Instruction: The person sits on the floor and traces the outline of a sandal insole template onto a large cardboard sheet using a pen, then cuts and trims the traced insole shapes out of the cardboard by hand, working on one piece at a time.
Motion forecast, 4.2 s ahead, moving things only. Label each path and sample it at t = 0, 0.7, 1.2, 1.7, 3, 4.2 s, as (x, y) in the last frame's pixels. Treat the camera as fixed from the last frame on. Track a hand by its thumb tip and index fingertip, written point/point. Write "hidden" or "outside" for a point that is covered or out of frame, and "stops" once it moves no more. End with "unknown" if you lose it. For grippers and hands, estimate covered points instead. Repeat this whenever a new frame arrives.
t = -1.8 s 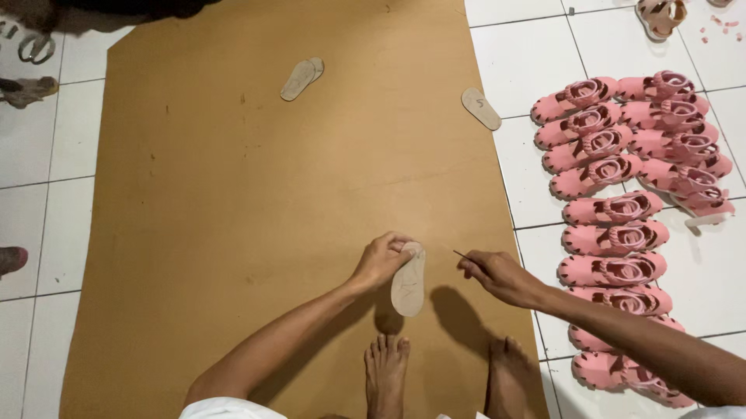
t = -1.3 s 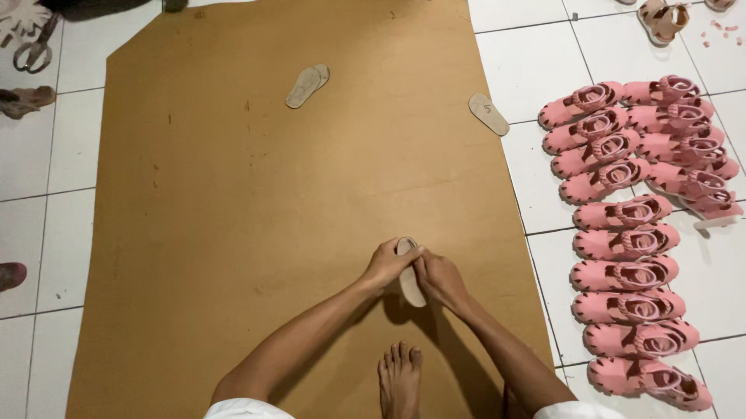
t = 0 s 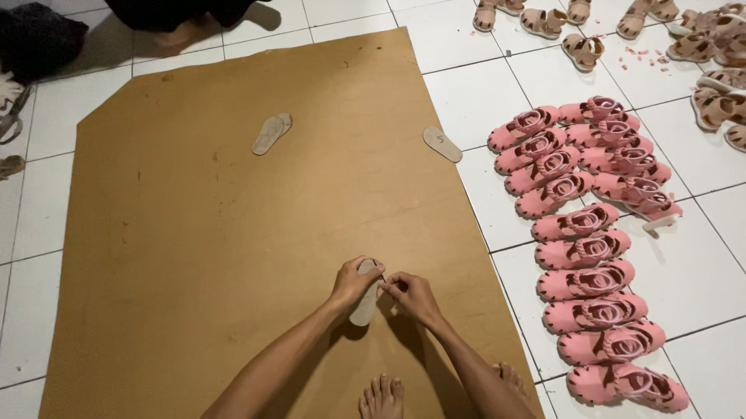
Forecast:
cardboard insole template: (365, 292) (369, 323) (365, 331) (345, 305) (97, 238) (77, 200)
thin pen: (382, 277) (387, 300) (380, 301) (360, 285) (109, 233) (101, 198)
left hand: (382, 268)/(379, 268) (392, 297)/(386, 297) (383, 305)/(381, 303) (358, 278)/(356, 280) (109, 227)/(113, 228) (106, 193)/(110, 197)
right hand: (384, 285)/(388, 287) (389, 313)/(391, 312) (382, 315)/(383, 310) (381, 340)/(379, 317) (140, 287)/(145, 275) (106, 268)/(121, 244)

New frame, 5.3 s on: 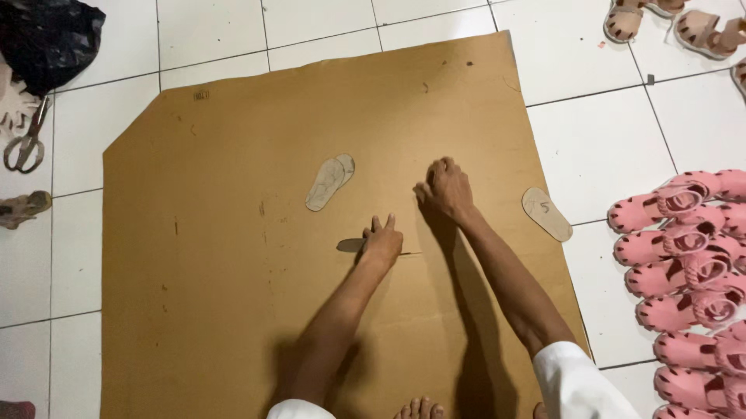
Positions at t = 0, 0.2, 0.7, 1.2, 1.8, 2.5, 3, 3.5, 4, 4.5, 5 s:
cardboard insole template: (362, 246) (366, 238) (366, 229) (405, 269) (495, 359) (425, 312) (427, 309) (429, 305) (428, 303) (432, 298) (435, 296)
thin pen: (397, 254) (401, 251) (402, 237) (423, 264) (520, 349) (592, 368) (603, 352) (590, 337) (605, 321) (593, 295) (598, 268)
left hand: (393, 241)/(392, 237) (400, 240)/(397, 239) (394, 231)/(395, 226) (425, 262)/(420, 250) (528, 347)/(519, 342) (463, 310)/(461, 303) (467, 309)/(464, 303) (470, 307)/(464, 301) (470, 306)/(465, 298) (472, 303)/(466, 294) (475, 301)/(471, 292)
right hand: (419, 185)/(434, 167) (412, 149)/(429, 118) (404, 118)/(419, 67) (475, 258)/(472, 244) (515, 362)/(509, 351) (566, 359)/(569, 361) (571, 340)/(575, 344) (562, 324)/(566, 327) (574, 307)/(578, 311) (564, 286)/(566, 289) (566, 256)/(569, 260)

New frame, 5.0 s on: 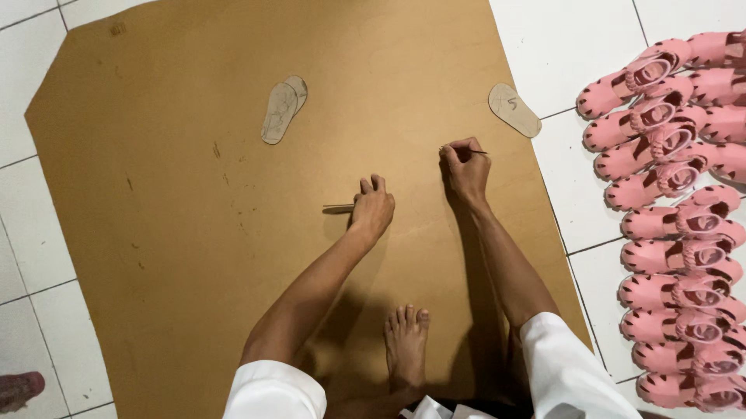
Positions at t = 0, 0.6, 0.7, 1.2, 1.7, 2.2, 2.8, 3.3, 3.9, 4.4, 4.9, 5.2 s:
cardboard insole template: (347, 206) (347, 203) (347, 203) (347, 202) (345, 198) (343, 198) (330, 70) (320, 100) (325, 102) stops
thin pen: (473, 151) (459, 133) (469, 124) (448, 99) (443, 92) (488, 132) (472, 64) (445, 52) (441, 19) (444, 9) outside outside
left hand: (383, 204)/(380, 197) (382, 198)/(378, 193) (383, 198)/(379, 192) (384, 197)/(378, 192) (381, 193)/(373, 188) (376, 195)/(372, 185) (376, 59)/(376, 66) (356, 102)/(349, 102) (363, 101)/(356, 100) stops
right hand: (446, 145)/(449, 149) (433, 129)/(437, 131) (440, 120)/(445, 122) (425, 101)/(428, 102) (421, 86)/(421, 87) (462, 112)/(466, 113) (446, 61)/(451, 60) (425, 51)/(426, 56) (416, 21)/(418, 25) (419, 8)/(421, 12) outside outside

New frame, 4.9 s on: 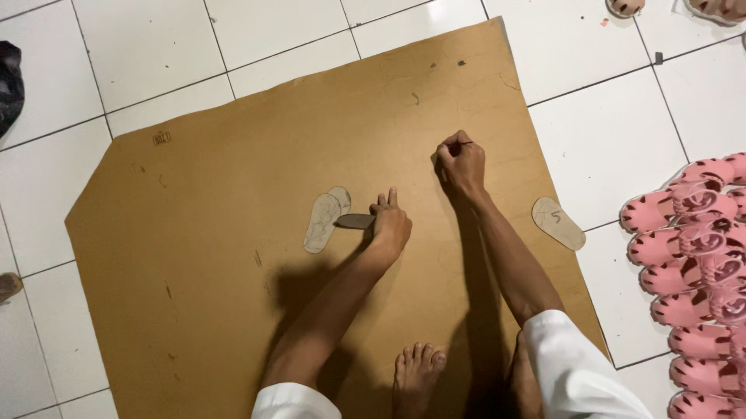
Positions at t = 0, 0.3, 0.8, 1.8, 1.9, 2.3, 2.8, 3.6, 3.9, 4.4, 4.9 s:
cardboard insole template: (364, 221) (364, 222) (365, 224) (368, 226) (367, 226) (367, 220) (357, 205) hidden hidden (444, 322) (403, 263)
thin pen: (463, 143) (463, 137) (456, 111) (445, 73) (450, 69) (466, 190) (485, 340) (637, 385) (598, 371) hidden hidden
left hand: (398, 224)/(391, 218) (399, 226)/(392, 222) (397, 227)/(391, 218) (401, 225)/(394, 212) (402, 225)/(394, 215) (400, 221)/(394, 210) (389, 221)/(382, 212) (390, 216)/(389, 212) (418, 242)/(408, 228) (458, 295)/(455, 285) (403, 252)/(403, 232)
right hand: (441, 145)/(444, 146) (443, 136)/(444, 138) (436, 111)/(440, 114) (425, 71)/(428, 73) (428, 65)/(430, 66) (427, 172)/(425, 160) (479, 304)/(485, 290) (633, 351)/(645, 340) (593, 343)/(613, 330) (601, 347)/(611, 334) (569, 345)/(588, 326)

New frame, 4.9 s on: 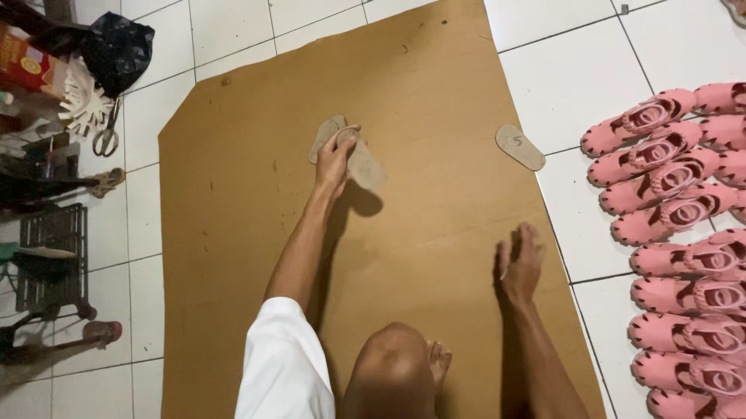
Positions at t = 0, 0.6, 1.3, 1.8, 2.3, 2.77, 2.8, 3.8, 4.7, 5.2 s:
cardboard insole template: (361, 161) (291, 100) (342, 154) stops
thin pen: hidden (460, 286) (510, 209) hidden hidden hidden hidden (490, 328) stops
cardboard insole template marked 5: (520, 147) (520, 147) (520, 147) (529, 189) (478, 261) (449, 286) (450, 285) (463, 268) stops
left hand: (353, 137)/(358, 126) (283, 145)/(274, 138) (443, 223)/(418, 200) (424, 246)/(412, 231) (446, 305)/(430, 287) (467, 317)/(453, 285) (472, 321)/(459, 288) (480, 304)/(472, 272) stops
right hand: (504, 244)/(523, 227) (451, 257)/(458, 238) (518, 186)/(534, 164) (541, 204)/(545, 198) (523, 274)/(509, 262) (571, 333)/(550, 310) (573, 333)/(554, 309) (484, 301)/(484, 280) stops

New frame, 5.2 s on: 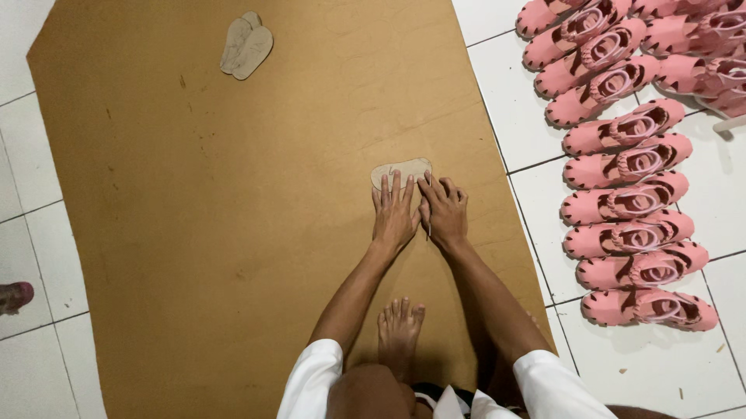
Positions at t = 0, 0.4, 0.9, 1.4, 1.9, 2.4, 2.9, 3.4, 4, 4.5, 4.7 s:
thin pen: (429, 228) (430, 227) (430, 227) (419, 188) (408, 148) hidden hidden hidden (465, 175) hidden hidden
left hand: (420, 208)/(409, 177) (421, 208)/(409, 176) (421, 208)/(410, 176) (428, 207)/(416, 169) (428, 211)/(414, 175) (430, 208)/(418, 178) (411, 182)/(422, 170) (410, 176)/(411, 176) (414, 179)/(417, 174) (427, 200)/(422, 175) (427, 201)/(420, 176)
right hand: (423, 203)/(421, 179) (423, 202)/(421, 178) (423, 203)/(422, 178) (446, 181)/(445, 167) (394, 154)/(396, 151) (395, 159)/(400, 154) (434, 168)/(438, 163) (410, 188)/(413, 185) (432, 171)/(434, 168) (394, 189)/(391, 182) (389, 189)/(389, 183)

